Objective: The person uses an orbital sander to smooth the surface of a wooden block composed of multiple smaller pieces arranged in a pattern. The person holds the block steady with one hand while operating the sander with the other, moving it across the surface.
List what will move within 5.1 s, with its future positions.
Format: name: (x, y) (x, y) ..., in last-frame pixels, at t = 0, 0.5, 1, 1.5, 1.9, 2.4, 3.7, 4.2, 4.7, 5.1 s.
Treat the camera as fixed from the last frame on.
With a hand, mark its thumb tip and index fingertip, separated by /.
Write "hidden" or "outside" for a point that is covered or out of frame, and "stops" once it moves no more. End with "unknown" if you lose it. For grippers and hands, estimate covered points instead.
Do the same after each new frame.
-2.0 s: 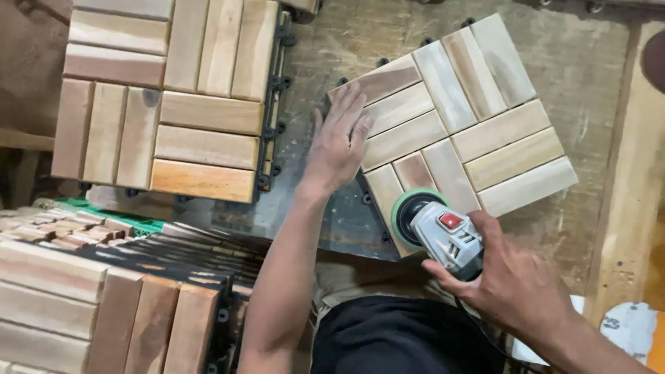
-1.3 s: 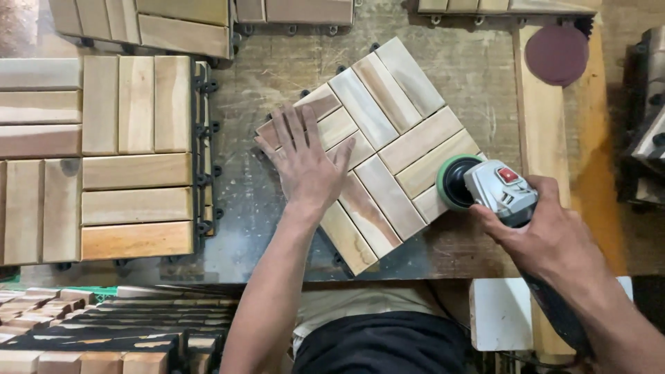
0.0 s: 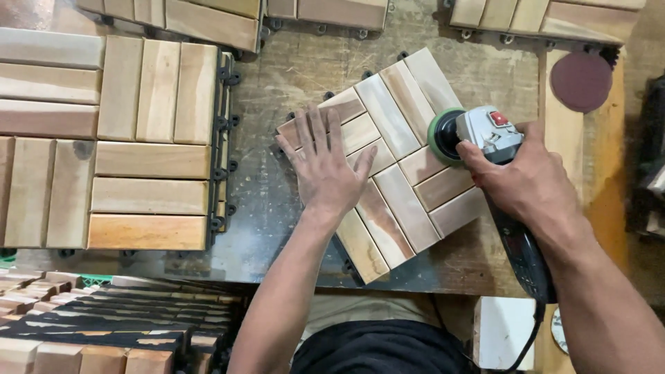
orbital sander with green pad: (492, 145) (436, 165) (501, 144) (537, 163) (540, 177) (516, 155) (457, 177) (504, 159) (540, 165) (518, 175)
right hand: (464, 142)/(518, 131) (410, 174)/(456, 147) (471, 143)/(523, 137) (508, 160)/(557, 157) (514, 173)/(569, 171) (489, 150)/(544, 148) (430, 182)/(481, 169) (472, 161)/(534, 156) (513, 154)/(566, 162) (490, 175)/(541, 175)

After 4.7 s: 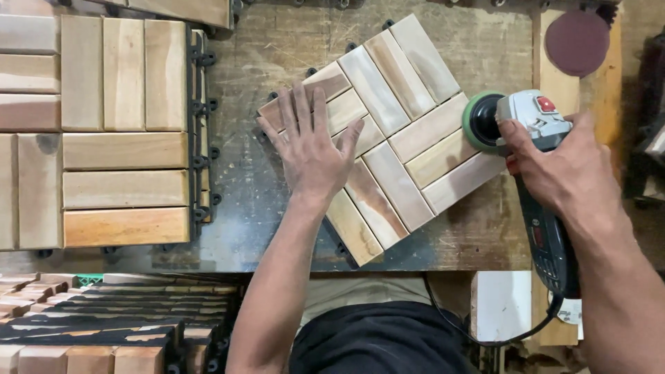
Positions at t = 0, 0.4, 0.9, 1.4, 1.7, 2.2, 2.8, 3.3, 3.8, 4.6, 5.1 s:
orbital sander with green pad: (534, 131) (512, 143) (471, 171) (522, 148) (551, 160) (516, 202) (469, 220) (438, 198) (377, 169) (456, 226) (549, 183)
left hand: (363, 122)/(314, 84) (363, 123)/(314, 84) (362, 122)/(315, 85) (363, 123)/(315, 84) (362, 123)/(315, 83) (362, 122)/(315, 86) (354, 125)/(318, 87) (312, 115)/(269, 85) (270, 117)/(270, 85) (267, 115)/(275, 85) (376, 130)/(337, 87)
right hand: (506, 121)/(561, 127) (482, 144)/(536, 142) (443, 179)/(496, 168) (493, 149)/(547, 145) (520, 156)/(584, 162) (489, 205)/(540, 199) (442, 234)/(497, 213) (411, 214)/(465, 184) (350, 189)/(403, 155) (434, 246)/(483, 216) (527, 186)/(568, 187)

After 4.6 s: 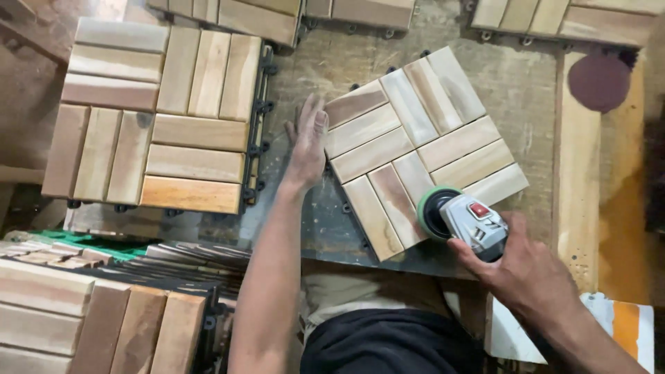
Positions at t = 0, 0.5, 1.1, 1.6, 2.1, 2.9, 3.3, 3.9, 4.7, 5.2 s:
orbital sander with green pad: (476, 230) (566, 196) (536, 206) (592, 253) (511, 263) (535, 242) (556, 231) (488, 233) (549, 207) (508, 195)
square slatted wooden deck tile: (417, 150) (418, 152) (408, 150) (424, 168) (425, 165) (425, 161) stops
left hand: (320, 114)/(325, 95) (408, 141)/(378, 101) (435, 76)/(407, 64) (525, 191)/(514, 190) (412, 162)/(390, 122) (402, 170)/(378, 131) stops
right hand: (454, 244)/(502, 225) (544, 195)/(585, 204) (520, 207)/(554, 209) (565, 256)/(610, 239) (481, 282)/(529, 234) (491, 254)/(544, 212) (502, 244)/(556, 207) (454, 241)/(502, 206) (522, 192)/(573, 197) (483, 187)/(528, 182)

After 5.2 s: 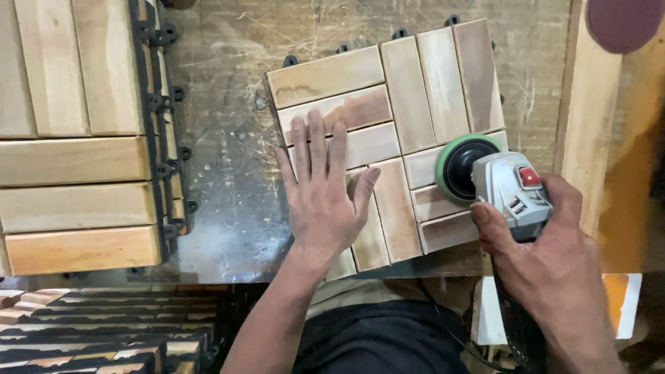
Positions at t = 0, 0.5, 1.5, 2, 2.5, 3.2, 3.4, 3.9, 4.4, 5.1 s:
orbital sander with green pad: (514, 206) (492, 205) (471, 170) (557, 132) (481, 62) (518, 39) (464, 47) (540, 102) (483, 127) (472, 140)
square slatted wooden deck tile: (402, 156) (400, 155) (403, 157) (405, 155) (406, 154) (406, 156) (406, 156) (404, 143) (403, 136) (403, 136)
left hand: (376, 170)/(339, 121) (387, 180)/(333, 122) (403, 224)/(342, 158) (387, 157)/(335, 101) (385, 133)/(319, 72) (386, 129)/(324, 69) (381, 127)/(324, 68) (366, 90)/(321, 39) (354, 71)/(332, 20) (356, 72)/(334, 20)
right hand: (483, 203)/(538, 181) (451, 224)/(518, 182) (432, 192)/(496, 142) (521, 138)/(591, 111) (441, 70)/(508, 41) (476, 52)/(550, 14) (427, 64)/(496, 31) (502, 107)/(570, 81) (446, 143)/(505, 103) (435, 162)/(500, 118)

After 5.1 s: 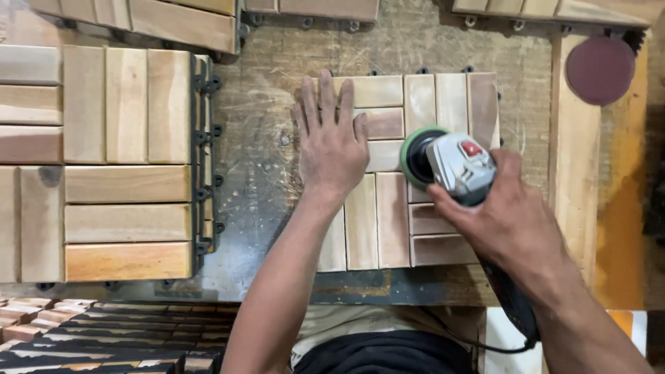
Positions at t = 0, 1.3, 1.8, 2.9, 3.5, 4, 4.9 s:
orbital sander with green pad: (463, 176) (485, 228) (468, 135) (500, 209) (496, 91) (522, 107) (542, 140)
right hand: (432, 194)/(487, 158) (454, 248)/(509, 210) (436, 152)/(491, 118) (471, 226)/(526, 193) (463, 108)/(516, 77) (488, 119)/(550, 100) (510, 156)/(570, 133)

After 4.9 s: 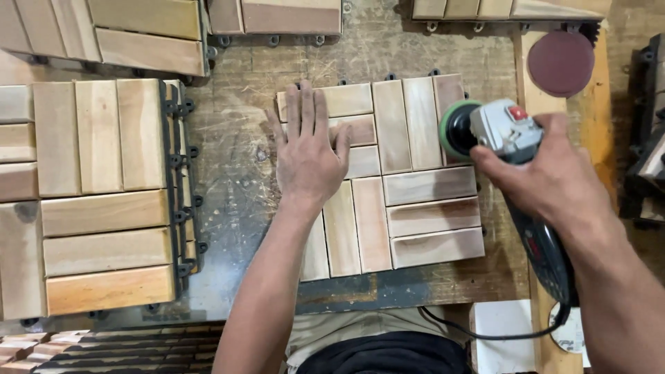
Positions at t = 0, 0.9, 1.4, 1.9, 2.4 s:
orbital sander with green pad: (507, 138) (406, 92) (444, 165) (439, 205) (481, 165)
left hand: (350, 129)/(318, 86) (332, 123)/(305, 88) (331, 124)/(309, 88) (346, 124)/(330, 88) (371, 76)/(371, 101)
right hand: (478, 156)/(534, 130) (376, 108)/(443, 62) (416, 184)/(469, 148) (416, 223)/(465, 186) (451, 182)/(507, 151)

